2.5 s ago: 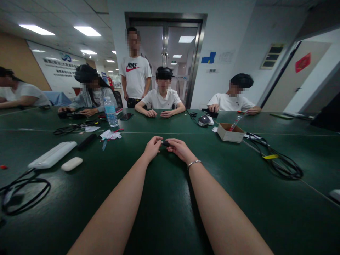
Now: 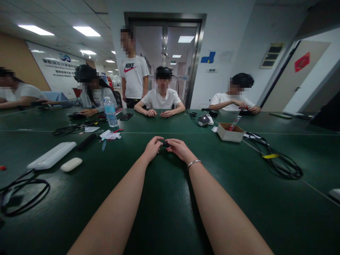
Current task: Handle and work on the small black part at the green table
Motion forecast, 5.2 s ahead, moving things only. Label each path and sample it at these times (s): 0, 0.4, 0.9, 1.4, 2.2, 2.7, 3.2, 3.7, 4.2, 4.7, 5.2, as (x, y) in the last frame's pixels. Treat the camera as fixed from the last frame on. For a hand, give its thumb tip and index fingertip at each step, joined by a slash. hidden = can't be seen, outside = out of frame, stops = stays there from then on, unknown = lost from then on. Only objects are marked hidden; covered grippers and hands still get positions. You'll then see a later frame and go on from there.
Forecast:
right hand: (167, 142)/(166, 141) (165, 141)/(165, 141) (164, 144)/(167, 139) (165, 141)/(165, 142) (165, 144)/(167, 139) (165, 145)/(166, 139) (164, 144)/(167, 140) (164, 144)/(166, 140) (166, 146)/(166, 140) (166, 145)/(165, 140) (162, 148)/(160, 144)

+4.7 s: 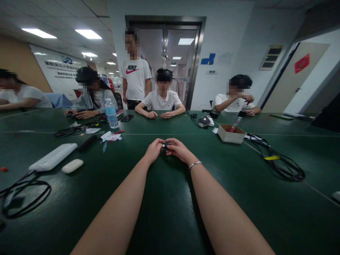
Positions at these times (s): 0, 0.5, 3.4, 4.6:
left hand: (162, 144)/(164, 144) (164, 144)/(161, 143) (171, 148)/(169, 148) (163, 141)/(163, 144)
right hand: (167, 147)/(166, 142) (163, 150)/(161, 145) (207, 151)/(207, 142) (167, 145)/(170, 141)

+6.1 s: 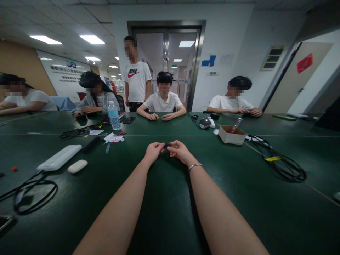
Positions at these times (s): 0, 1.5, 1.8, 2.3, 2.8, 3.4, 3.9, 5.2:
right hand: (166, 148)/(171, 145) (168, 140)/(171, 146) (168, 140)/(171, 147) (167, 140)/(170, 148) (168, 140)/(170, 147) (168, 141)/(170, 147) (167, 141)/(170, 148) (166, 144)/(169, 148)

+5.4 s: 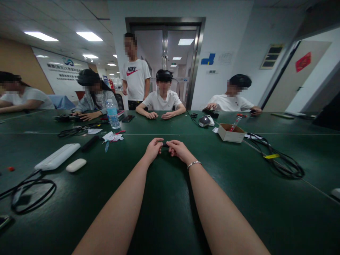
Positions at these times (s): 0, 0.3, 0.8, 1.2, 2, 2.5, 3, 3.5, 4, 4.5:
right hand: (166, 142)/(168, 145) (166, 143)/(168, 142) (166, 145)/(168, 138) (167, 143)/(168, 140) (166, 145)/(169, 139) (166, 148)/(167, 139) stops

